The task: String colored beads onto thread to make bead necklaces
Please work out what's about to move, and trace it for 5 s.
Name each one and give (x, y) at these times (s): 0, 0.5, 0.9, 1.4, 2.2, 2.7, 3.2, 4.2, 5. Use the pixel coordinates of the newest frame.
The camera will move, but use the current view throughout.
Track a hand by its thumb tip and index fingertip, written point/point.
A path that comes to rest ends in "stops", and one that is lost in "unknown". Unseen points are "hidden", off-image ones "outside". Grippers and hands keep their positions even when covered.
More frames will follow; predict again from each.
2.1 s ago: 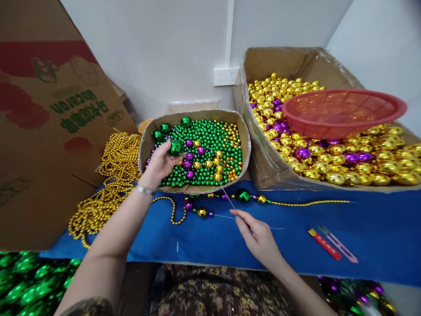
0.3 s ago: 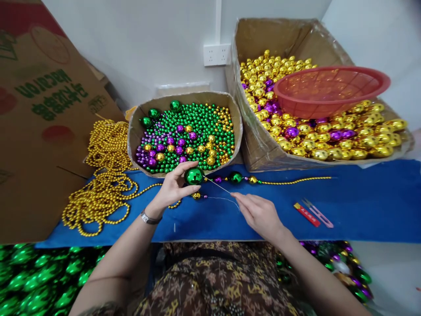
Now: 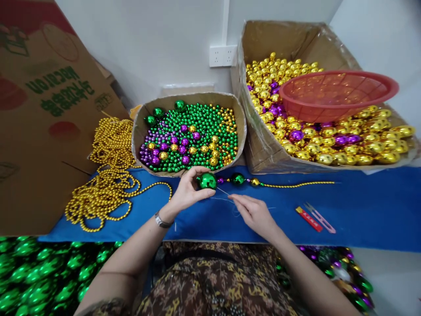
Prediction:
long beading needle: (224, 191) (226, 198) (254, 169) (259, 173) (233, 188) (219, 185) (222, 181) (228, 194) (228, 179)
large green bead: (207, 183) (217, 184) (253, 215) hidden hidden hidden hidden hidden hidden
large green bead: (151, 120) (151, 120) hidden hidden hidden (159, 112) (206, 156) (219, 176) (240, 188)
left hand: (214, 191)/(209, 172) (225, 194)/(218, 173) (257, 228)/(257, 203) (272, 245)/(277, 231) (157, 121)/(153, 116) (165, 116)/(161, 110) (200, 158)/(204, 150) (221, 187)/(207, 160) (231, 156)/(232, 157)
right hand: (237, 201)/(228, 197) (230, 205)/(222, 203) (271, 190)/(262, 188) (279, 194)/(267, 190) (246, 202)/(239, 200) (234, 196)/(226, 196) (238, 200)/(230, 193) (238, 204)/(231, 200) (246, 202)/(243, 208)

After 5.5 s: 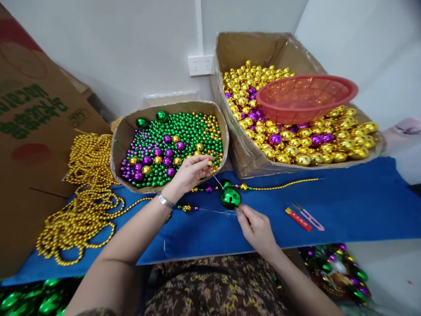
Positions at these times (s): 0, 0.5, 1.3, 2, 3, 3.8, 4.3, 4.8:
long beading needle: (219, 183) (214, 188) (222, 200) (210, 197) (210, 199) (211, 200) (214, 203) (208, 194)
large green bead: (230, 197) (223, 201) (218, 221) stops
medium purple bead: (171, 172) (171, 172) (171, 172) (175, 170) (192, 180) (192, 181) (202, 192) (217, 204)
small gold bead: (210, 163) (205, 176) hidden hidden hidden hidden hidden hidden
left hand: (210, 160)/(213, 158) (204, 175)/(205, 173) (216, 200)/(222, 199) (182, 172)/(181, 166) (188, 176)/(191, 176) (188, 178)/(189, 178) (205, 196)/(200, 188) (183, 176)/(183, 175)
right hand: (238, 211)/(235, 218) (233, 212)/(229, 216) (230, 211)/(224, 200) (223, 211)/(216, 207) (224, 215)/(217, 211) (224, 215)/(216, 213) (223, 215)/(216, 211) (226, 213)/(221, 212)

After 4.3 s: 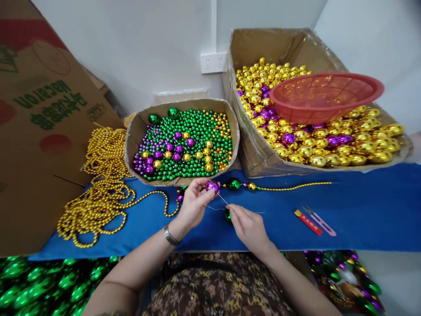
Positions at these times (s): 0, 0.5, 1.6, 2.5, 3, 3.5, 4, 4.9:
long beading needle: (222, 199) (217, 190) (217, 191) (214, 188) (216, 188) (217, 192) (221, 194) (224, 185)
medium purple bead: (212, 187) (226, 200) (225, 200) (225, 200) (224, 201) (223, 197) (227, 202) (235, 201)
medium gold bead: (209, 167) (209, 167) (209, 167) (202, 171) (205, 177) (206, 183) (213, 186) (222, 183)
small green bead: hidden hidden (209, 180) (216, 190) (216, 190) (214, 189) (220, 194) (229, 191)
left hand: (215, 191)/(209, 183) (191, 172)/(192, 171) (206, 179)/(209, 172) (201, 169)/(199, 167) (207, 177)/(204, 170) (211, 185)/(204, 176) (214, 187)/(212, 175) (198, 162)/(198, 162)
right hand: (232, 211)/(224, 207) (234, 209)/(229, 209) (233, 208)/(228, 207) (232, 210)/(227, 209) (232, 209)/(226, 207) (236, 209)/(229, 202) (233, 207)/(234, 200) (240, 207)/(241, 200)

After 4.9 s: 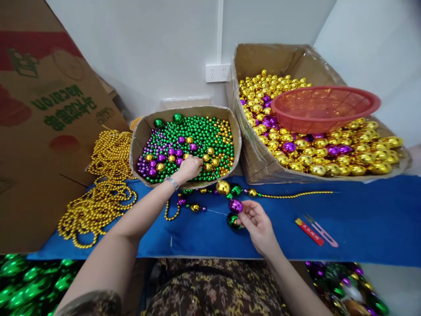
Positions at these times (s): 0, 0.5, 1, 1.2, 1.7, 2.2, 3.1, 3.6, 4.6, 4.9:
long beading needle: (225, 190) (224, 193) (224, 192) (222, 194) (221, 196) (221, 196) (243, 201) (248, 198) (321, 187) (356, 189)
large green bead: (235, 220) (235, 220) (235, 220) (235, 220) (235, 220) (235, 220) (235, 220) (248, 236) hidden hidden
medium purple bead: (236, 206) (235, 207) (234, 207) (231, 206) (231, 208) (232, 207) (247, 209) (241, 220) hidden hidden
medium gold bead: (223, 188) (222, 189) (221, 188) (217, 188) (216, 189) (216, 191) (238, 197) (233, 209) hidden hidden
small green bead: (230, 197) (228, 198) (228, 197) (224, 196) (223, 198) (224, 199) (243, 203) hidden hidden hidden
small purple bead: hidden hidden (204, 161) (203, 169) (205, 173) (205, 174) (237, 191) hidden hidden hidden
multicolored bead necklace strand: (182, 198) (182, 198) (182, 198) (182, 198) (182, 198) (182, 198) (182, 198) (182, 198) (182, 198) (189, 210)
left hand: (200, 166)/(200, 166) (197, 164)/(200, 166) (204, 163)/(206, 161) (202, 168)/(205, 166) (205, 173)/(204, 171) (207, 175)/(203, 173) (238, 188)/(234, 187) (245, 195)/(244, 196) (245, 222)/(245, 223) (226, 211)/(229, 210)
right hand: (241, 212)/(241, 205) (239, 213)/(241, 206) (239, 212)/(240, 206) (237, 211)/(238, 205) (237, 213)/(238, 207) (238, 212)/(239, 206) (249, 210)/(250, 206) (251, 207)/(247, 196) (308, 206)/(299, 205) (338, 203)/(330, 205)

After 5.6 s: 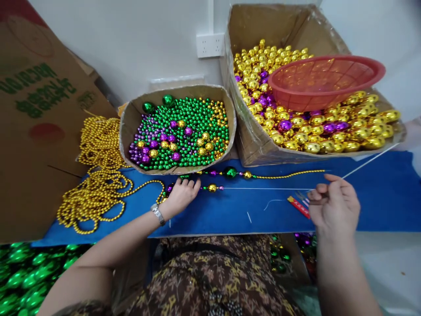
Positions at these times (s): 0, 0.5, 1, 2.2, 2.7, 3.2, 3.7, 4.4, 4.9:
long beading needle: (368, 162) (367, 158) (271, 162) (216, 171) (221, 175) (226, 180) (227, 167) (221, 170) (211, 173)
large green bead: (168, 101) (168, 101) (168, 101) (200, 142) (204, 147) (220, 169) (233, 177) (229, 180) (220, 183)
small purple bead: hidden hidden hidden hidden hidden hidden hidden (194, 148) (198, 160)
multicolored bead necklace strand: (170, 188) (178, 184) (175, 185) stops
left hand: (190, 190)/(199, 181) (194, 189)/(196, 183) (167, 138)/(166, 137) (192, 131)/(202, 135) (196, 137)/(207, 140) (218, 168)/(219, 158) (194, 150)/(198, 149) (196, 149)/(199, 147) (197, 157)/(199, 157)
right hand: (335, 177)/(330, 178) (336, 176)/(329, 177) (267, 187)/(259, 181) (229, 189)/(221, 182) (233, 192)/(225, 186) (234, 191)/(226, 187) (241, 190)/(236, 191) (237, 193)/(231, 192) (233, 196)/(225, 194)

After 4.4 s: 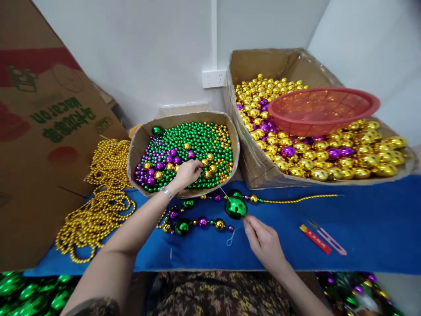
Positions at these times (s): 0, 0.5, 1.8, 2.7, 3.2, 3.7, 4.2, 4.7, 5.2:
long beading needle: (226, 196) (217, 198) (226, 196) (233, 193) (225, 197) (226, 199) (246, 218) (241, 202) (256, 198)
large green bead: (236, 207) (226, 210) (237, 211) (246, 210) (238, 213) (238, 213) (243, 227) (246, 230) (246, 230)
small purple bead: (199, 169) (204, 186) (227, 199) (235, 198) (228, 200) (227, 200) hidden hidden hidden
small gold bead: hidden hidden hidden (222, 165) (215, 184) (217, 187) hidden hidden hidden
medium purple bead: (181, 179) (181, 179) (181, 179) (181, 179) (181, 179) (181, 179) (181, 179) (197, 171) (196, 170)
left hand: (201, 171)/(204, 169) (203, 183)/(204, 182) (216, 174)/(219, 174) (221, 170)/(224, 167) (214, 183)/(217, 182) (216, 185)/(219, 185) (238, 214)/(240, 214) (204, 180)/(203, 178) (200, 182)/(198, 177)
right hand: (245, 222)/(238, 221) (240, 226)/(231, 222) (248, 226)/(240, 221) (255, 227)/(246, 221) (248, 228)/(240, 224) (248, 228)/(241, 225) (256, 225)/(251, 219) (245, 219)/(237, 214) (254, 214)/(245, 212)

